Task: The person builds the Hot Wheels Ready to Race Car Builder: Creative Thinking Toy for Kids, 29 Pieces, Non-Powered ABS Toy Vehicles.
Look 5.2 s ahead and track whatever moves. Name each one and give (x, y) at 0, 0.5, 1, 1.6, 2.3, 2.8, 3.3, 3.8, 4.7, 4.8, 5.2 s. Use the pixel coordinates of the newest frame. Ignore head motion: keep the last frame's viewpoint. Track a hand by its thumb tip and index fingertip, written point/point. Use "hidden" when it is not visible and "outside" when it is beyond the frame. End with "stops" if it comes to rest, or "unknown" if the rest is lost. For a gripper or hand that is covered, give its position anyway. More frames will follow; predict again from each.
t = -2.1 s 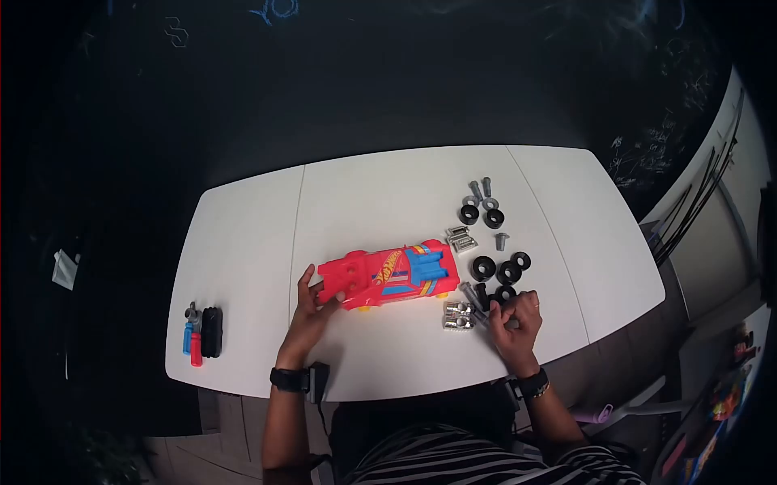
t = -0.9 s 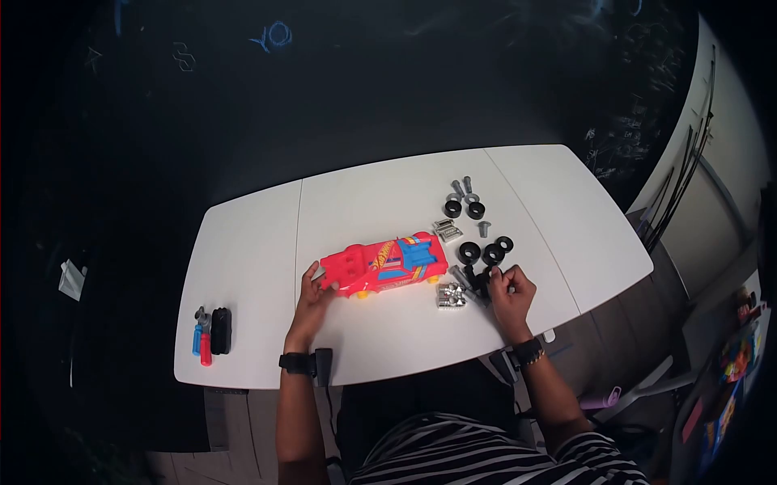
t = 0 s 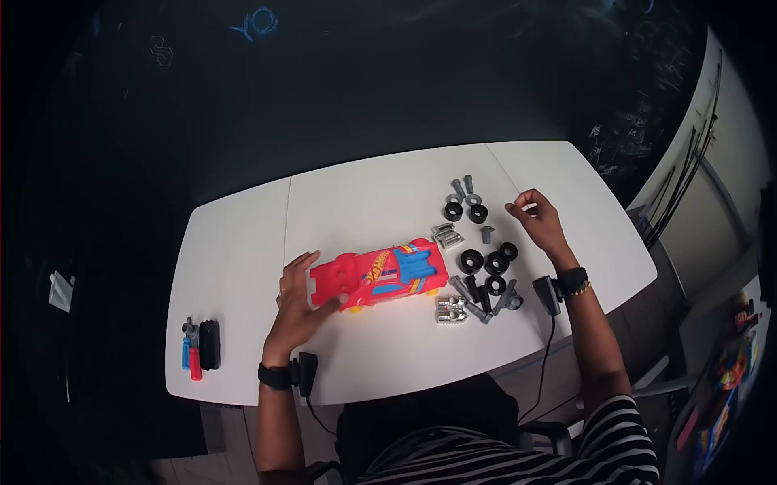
red and yellow toy car body: (379, 275) (388, 273) (378, 275) (368, 268) (368, 269) (366, 267) stops
small black wheel: (478, 212) (478, 212) (479, 211) (427, 260) (418, 248) (415, 244) stops
gray hubcap ring: (474, 200) (474, 200) (474, 200) (474, 200) (474, 201) (425, 233) (416, 242) stops
gray bolt: (469, 184) (469, 184) (469, 184) (469, 184) (469, 184) (469, 184) (469, 184) (469, 181) (421, 240) stops
left hand: (345, 299)/(314, 249) (369, 313)/(350, 250) (350, 312)/(330, 253) (343, 300)/(325, 272) (331, 286)/(321, 285) stops
right hand: (508, 203)/(517, 202) (476, 217)/(484, 200) (473, 217)/(479, 199) (433, 274)/(420, 246) (467, 204)/(475, 186) (434, 242)/(437, 210) (425, 254)/(412, 227) (468, 182)/(470, 171) (418, 241)/(424, 232) (417, 243)/(422, 232) (420, 246)/(413, 235)

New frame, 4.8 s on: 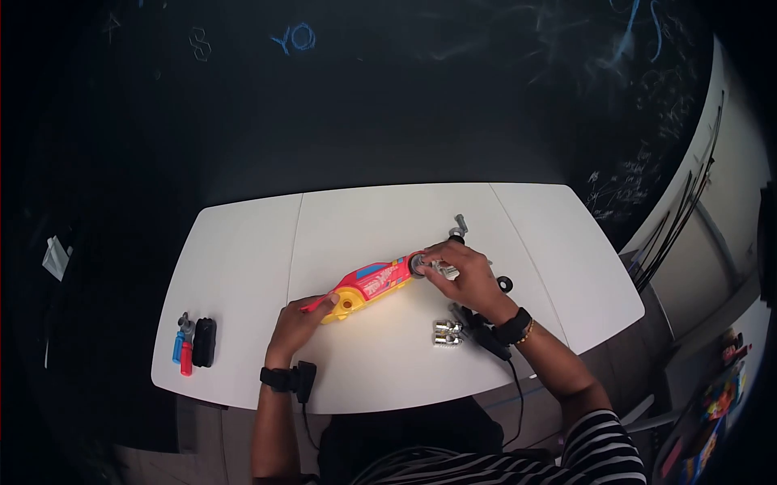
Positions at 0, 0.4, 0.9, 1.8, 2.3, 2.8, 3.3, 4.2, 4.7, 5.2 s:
small black wheel: (418, 264) (418, 266) (424, 274) (428, 279) (427, 277) (427, 275) (423, 268) stops
gray hubcap ring: (420, 264) (420, 266) (426, 274) (429, 280) (428, 278) (427, 275) (425, 269) stops
gray bolt: (427, 263) (428, 268) (428, 273) (433, 279) (433, 278) (433, 277) (431, 267) stops
large black wheel: hidden hidden hidden hidden hidden hidden hidden (378, 303) (354, 306) (353, 305)
right hand: (423, 266)/(428, 256) (425, 269)/(420, 258) (425, 257)/(427, 241) (437, 271)/(434, 262) (427, 280)/(426, 270) (432, 280)/(431, 271) (430, 273)/(434, 261) (381, 323)/(366, 285) (362, 323)/(345, 294) (389, 317)/(379, 286)

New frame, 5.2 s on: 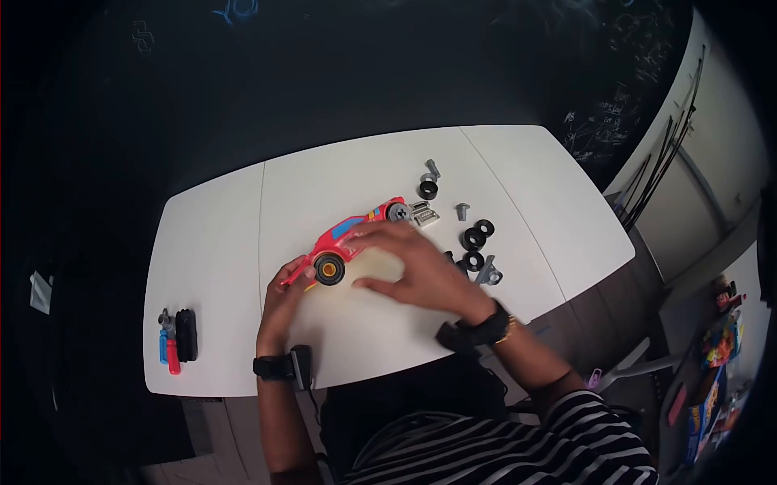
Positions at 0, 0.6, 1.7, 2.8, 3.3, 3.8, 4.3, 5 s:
black hubcap ring: (472, 262) (471, 258) (321, 266) (325, 266) stops
black bolt: (459, 274) (459, 274) (459, 274) (461, 273) (398, 234) (317, 268) (312, 269) (311, 269)
right hand: (364, 275)/(347, 241) (479, 268)/(458, 248) (329, 282)/(328, 269) (464, 274)/(459, 254) (420, 238)/(405, 212) (324, 276)/(318, 255) (312, 274)/(307, 256) (315, 261)/(314, 241)

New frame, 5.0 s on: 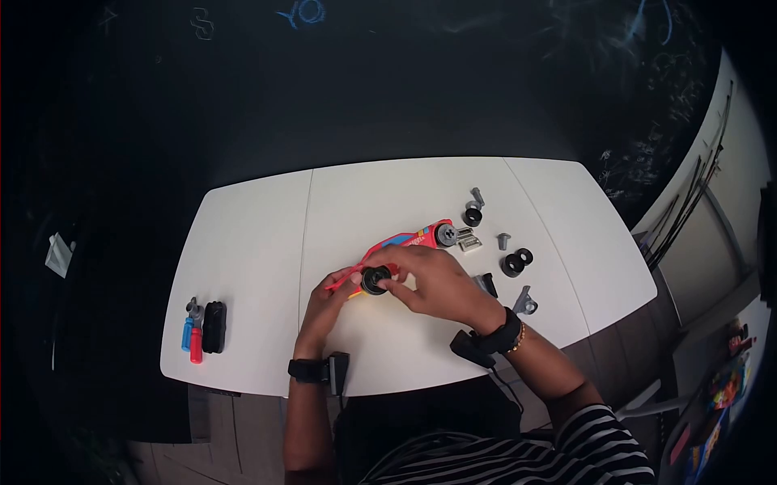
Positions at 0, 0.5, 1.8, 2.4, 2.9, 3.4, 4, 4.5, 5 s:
red and yellow toy car body: (395, 244) (395, 243) (395, 242) (394, 244) (348, 255) (366, 243) (378, 272) stops
small black wheel: (446, 235) (446, 237) (445, 235) (450, 240) (406, 304) (346, 293) hidden hidden hidden
large black wheel: (375, 280) (375, 280) (374, 281) (378, 279) (395, 264) (417, 238) hidden hidden hidden
black hubcap ring: (376, 280) (376, 280) (374, 282) (379, 280) (406, 264) hidden hidden hidden hidden
black bolt: (380, 280) (377, 282) (376, 283) (382, 284) (419, 266) hidden hidden hidden hidden
large black wheel: (512, 264) (512, 264) (512, 264) (512, 264) (512, 264) (512, 264) (510, 256) (423, 269) (421, 267)
left hand: (356, 271)/(354, 269) (357, 272)/(354, 270) (358, 270)/(354, 269) (320, 266)/(338, 267) (300, 276)/(346, 259) (298, 278)/(324, 261) (346, 285)/(325, 277) (337, 286)/(332, 278) (317, 280)/(330, 280)
right hand: (376, 272)/(376, 253) (373, 280)/(375, 265) (383, 295)/(369, 259) (391, 289)/(366, 261) (386, 291)/(391, 224) (433, 271)/(442, 215) (506, 272)/(501, 244) (430, 288)/(414, 260) (523, 268)/(522, 245)

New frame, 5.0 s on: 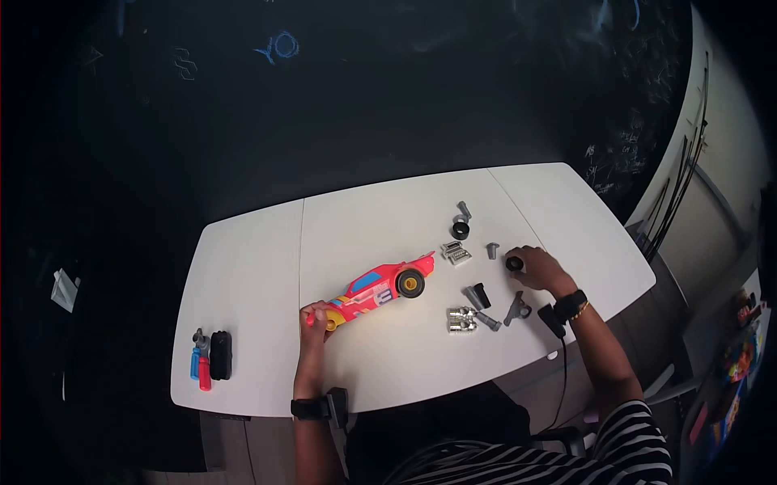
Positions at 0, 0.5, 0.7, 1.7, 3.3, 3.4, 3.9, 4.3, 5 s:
black hubcap ring: (514, 263) (414, 284) (411, 283) (410, 280) hidden (410, 279) (409, 281) (410, 281) (408, 275)
black bolt: (482, 295) hidden hidden (435, 270) (411, 282) (410, 281) (411, 284) (412, 283) (411, 276)
right hand: (514, 274)/(510, 252) (423, 296)/(407, 270) (420, 297)/(405, 270) (445, 274)/(431, 256) (400, 279)/(402, 253) (403, 276)/(403, 251) (422, 278)/(417, 257) (424, 277)/(419, 256) (417, 264)/(424, 248)

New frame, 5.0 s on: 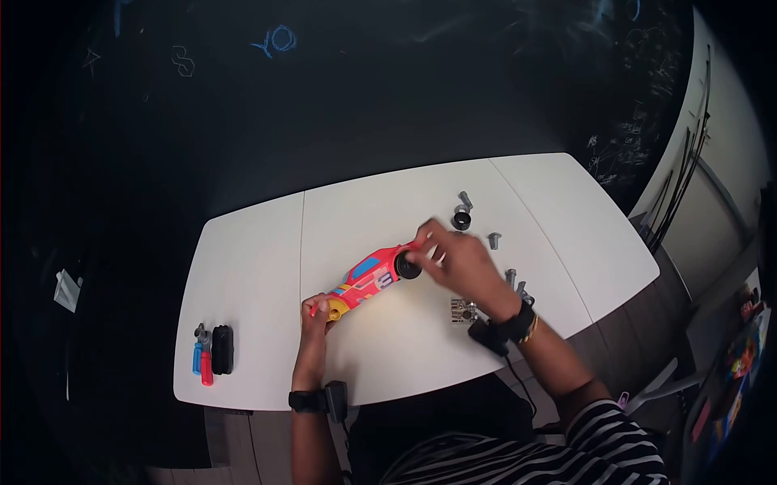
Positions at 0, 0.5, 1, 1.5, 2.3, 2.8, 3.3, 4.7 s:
red and yellow toy car body: (369, 276) (370, 276) (366, 263) stops
black hubcap ring: (409, 266) (409, 264) (406, 259) (406, 255) (401, 253) stops
black bolt: (412, 267) (412, 265) (409, 258) (408, 256) (403, 253) stops
small black wheel: (461, 221) (461, 222) (342, 311) (338, 314) (343, 308) stops
gray hubcap ring: (461, 211) (461, 211) (461, 211) (461, 211) (448, 208) (328, 321) (342, 311) (340, 309)
gray bolt: (465, 199) (465, 199) (465, 199) (465, 199) (465, 199) (465, 199) (465, 199) (337, 318)
right hand: (417, 254)/(424, 238) (472, 220)/(451, 218) (355, 322)/(327, 299) (347, 325)/(329, 304) (455, 209)/(443, 204) (350, 322)/(322, 308) (346, 325)/(323, 298) (347, 312)/(349, 304)

